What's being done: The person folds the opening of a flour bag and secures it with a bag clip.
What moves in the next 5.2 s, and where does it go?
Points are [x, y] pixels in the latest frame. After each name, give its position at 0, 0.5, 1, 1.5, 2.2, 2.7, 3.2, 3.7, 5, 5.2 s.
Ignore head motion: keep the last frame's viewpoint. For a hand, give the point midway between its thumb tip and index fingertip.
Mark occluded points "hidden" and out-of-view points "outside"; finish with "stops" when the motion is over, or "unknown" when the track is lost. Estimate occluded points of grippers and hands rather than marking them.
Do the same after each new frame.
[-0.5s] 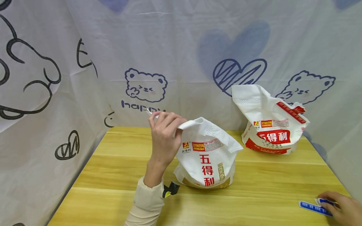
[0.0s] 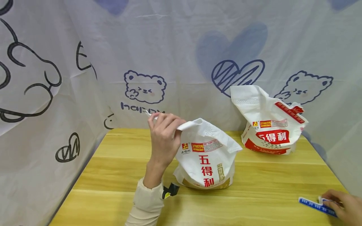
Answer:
blue bag clip: hidden [319, 197] [321, 186] [323, 178] [320, 167] [321, 163] [328, 160] [326, 153] [325, 143] [323, 143]

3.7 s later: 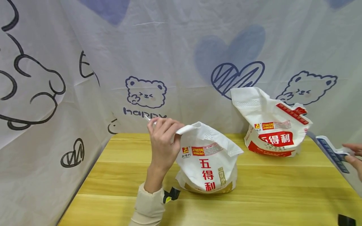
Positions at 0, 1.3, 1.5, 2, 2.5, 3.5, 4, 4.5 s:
blue bag clip: [334, 154] [329, 145] [327, 145] [324, 144] [319, 144] [308, 142] [302, 143] [298, 143]
right hand: [337, 145] [336, 140] [334, 141] [331, 139] [326, 138] [313, 138] [307, 137] [303, 137]

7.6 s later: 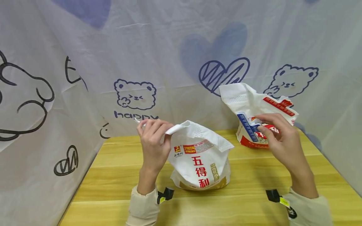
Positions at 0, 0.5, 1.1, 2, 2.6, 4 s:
blue bag clip: [249, 127] [243, 126] [237, 127] [230, 127] [229, 128] [219, 135]
right hand: [252, 122] [247, 121] [241, 123] [234, 122] [233, 123] [222, 125]

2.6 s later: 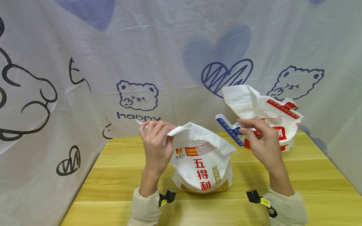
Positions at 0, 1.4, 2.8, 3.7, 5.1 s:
blue bag clip: [231, 131] [221, 138] [213, 141] stops
left hand: [174, 129] [176, 125] [180, 121] [178, 123] [191, 168]
right hand: [235, 125] [224, 128] [215, 133] [216, 132] [220, 168]

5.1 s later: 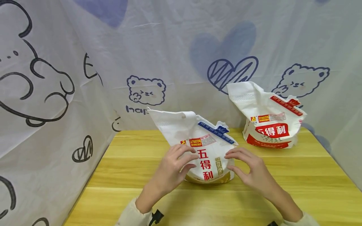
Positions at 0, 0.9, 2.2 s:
white and gold flour bag: [201, 149] [202, 149] [204, 125]
left hand: [195, 159] [199, 167] [201, 141]
right hand: [223, 160] [216, 167] [215, 140]

